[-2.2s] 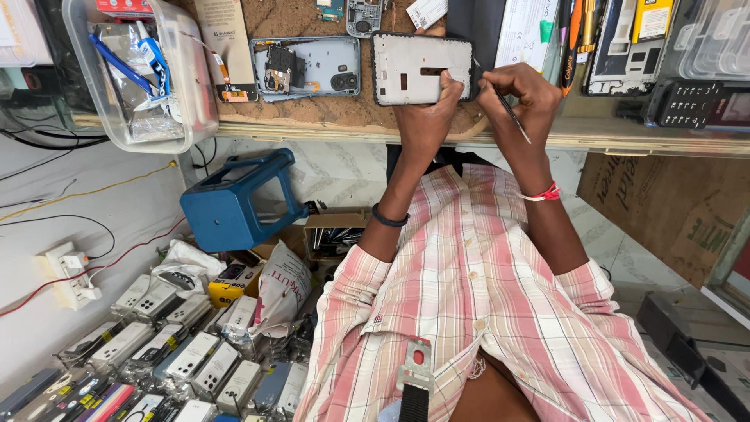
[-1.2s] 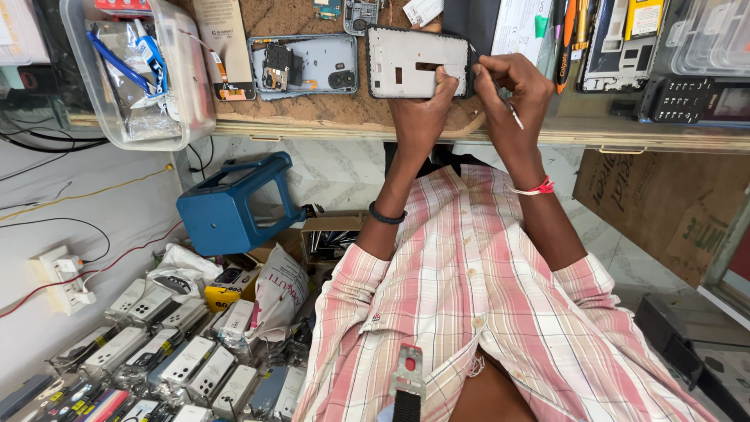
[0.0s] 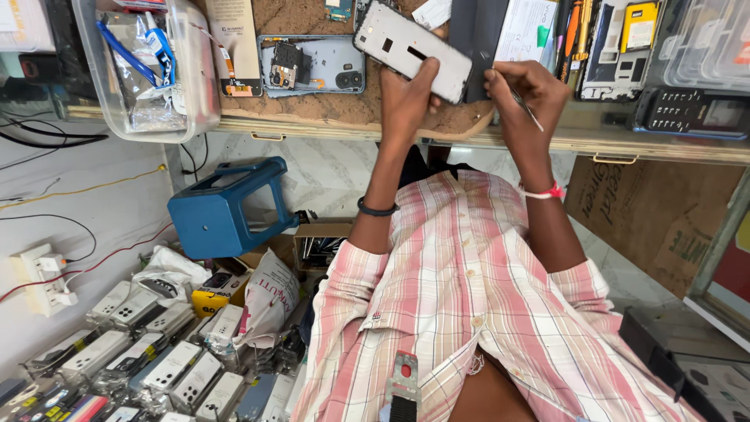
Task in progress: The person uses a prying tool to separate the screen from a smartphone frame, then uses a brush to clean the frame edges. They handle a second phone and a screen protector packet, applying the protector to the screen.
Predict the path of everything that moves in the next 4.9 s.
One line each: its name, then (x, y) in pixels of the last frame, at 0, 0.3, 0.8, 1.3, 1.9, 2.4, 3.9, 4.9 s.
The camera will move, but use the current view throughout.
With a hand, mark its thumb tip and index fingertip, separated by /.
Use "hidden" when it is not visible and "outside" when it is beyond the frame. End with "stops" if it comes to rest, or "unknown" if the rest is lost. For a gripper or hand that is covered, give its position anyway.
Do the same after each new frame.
silver phone frame with black edges: (412, 52) (434, 60) (445, 52) (449, 53) (447, 60) (445, 62) (454, 52) (451, 53)
thin metal prying tool: (519, 100) (513, 109) (523, 119) (511, 130) (507, 130) (500, 132) (501, 135) (496, 126)
left hand: (436, 54)/(439, 63) (451, 60)/(448, 71) (453, 47)/(443, 49) (457, 49)/(439, 28) (462, 58)/(444, 40) (461, 59)/(442, 45) (458, 47)/(442, 26) (456, 53)/(440, 27)
right hand: (491, 72)/(492, 64) (497, 96)/(504, 83) (506, 100)/(508, 83) (494, 113)/(501, 102) (487, 111)/(495, 104) (484, 116)/(491, 105) (486, 122)/(492, 112) (481, 115)/(482, 108)

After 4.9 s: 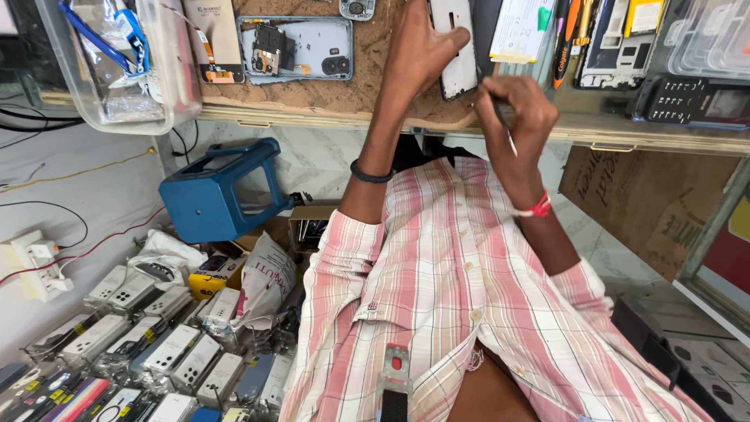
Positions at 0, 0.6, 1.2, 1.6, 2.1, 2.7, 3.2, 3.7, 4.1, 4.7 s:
thin metal prying tool: (499, 114) (500, 122) (497, 118) (495, 107) (497, 96) (495, 71) (498, 75) (501, 49) (495, 19) (498, 20)
left hand: (459, 35)/(442, 7) (461, 30)/outside (461, 33)/outside (461, 33)/outside (462, 34)/outside (465, 38)/outside (463, 35)/outside (462, 38)/outside stops
right hand: (484, 102)/(485, 95) (484, 88)/(487, 77) (480, 81)/(483, 71) (480, 79)/(485, 70) (482, 74)/(486, 65) (481, 48)/(487, 37) (480, 41)/(483, 33) (481, 26)/(482, 21) (474, 8)/(479, 4) (472, 0)/outside

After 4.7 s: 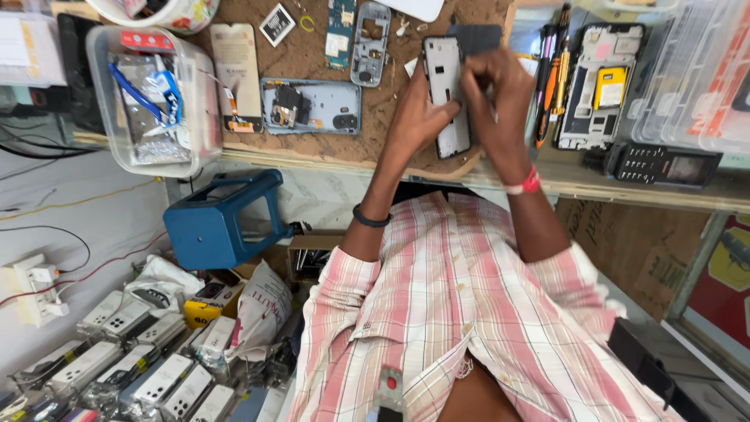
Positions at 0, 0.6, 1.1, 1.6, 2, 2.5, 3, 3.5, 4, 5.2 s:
silver phone frame with black edges: (446, 96) (445, 98) (454, 151) (450, 155) (449, 155) (439, 151) stops
thin metal prying tool: (486, 94) (487, 94) (495, 147) (497, 153) (491, 159) (492, 154) (504, 136) (505, 136) (508, 144) (504, 147)
white phone battery with yellow edge and green tab: (526, 70) (526, 70) (526, 70) (526, 70) (526, 70) (526, 70) (505, 91) (511, 88) (506, 87) (497, 92)
left hand: (455, 104)/(443, 62) (451, 106)/(438, 59) (459, 145)/(452, 121) (454, 150)/(451, 115) (456, 153)/(454, 119) (447, 146)/(444, 117) (446, 149)/(449, 124) (448, 145)/(454, 123) stops
right hand: (465, 77)/(471, 74) (466, 72)/(469, 71) (480, 125)/(482, 119) (479, 128)/(480, 124) (477, 138)/(479, 133) (473, 130)/(475, 127) (479, 121)/(479, 121) (477, 119)/(479, 115) (485, 129)/(492, 124) (476, 122)/(478, 116)

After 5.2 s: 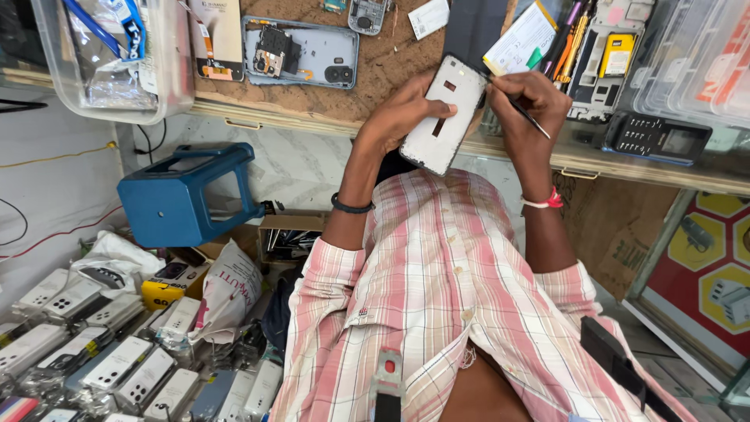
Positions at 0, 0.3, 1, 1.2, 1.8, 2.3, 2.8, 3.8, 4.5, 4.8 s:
thin metal prying tool: (517, 107) (519, 105) (505, 91) (501, 81) (501, 82) (495, 81) (500, 85) stops
right hand: (488, 78)/(491, 71) (489, 74)/(492, 71) (475, 68)/(476, 62) (471, 67)/(470, 63) (467, 68)/(467, 63) (465, 69)/(464, 64) (473, 66)/(474, 62) stops

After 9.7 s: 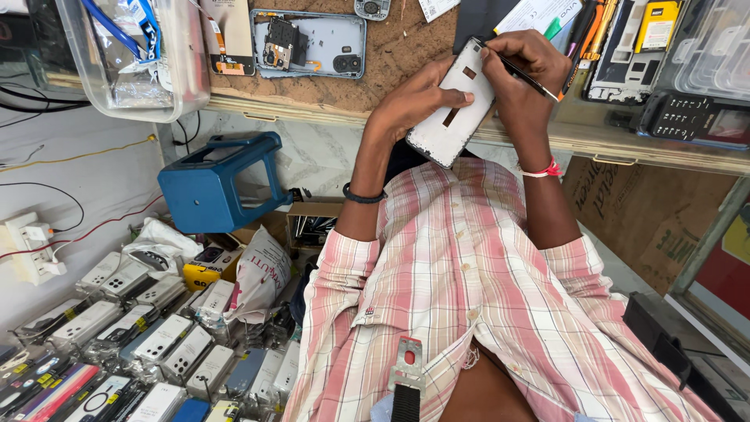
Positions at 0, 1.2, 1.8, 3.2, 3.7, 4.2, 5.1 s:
silver phone frame with black edges: (454, 102) (457, 103) (442, 122) (152, 158) (178, 124) (219, 43) (217, 46)
thin metal prying tool: (521, 75) (523, 77) (580, 38) (426, 144) hidden hidden hidden
orange and black toothbrush: (586, 45) (586, 45) hidden hidden (570, 84) (383, 142) (376, 148)
left hand: (470, 98)/(476, 75) (475, 99)/(479, 74) (455, 119)/(463, 80) (131, 175)/(169, 127) (140, 129)/(185, 81) (156, 44)/(233, 4) (144, 46)/(245, 19)
right hand: (487, 50)/(491, 51) (495, 52)/(498, 50) (543, 29)/(557, 25) (431, 139)/(429, 133) (562, 125)/(568, 100) (395, 156)/(372, 142) (394, 168)/(368, 153)

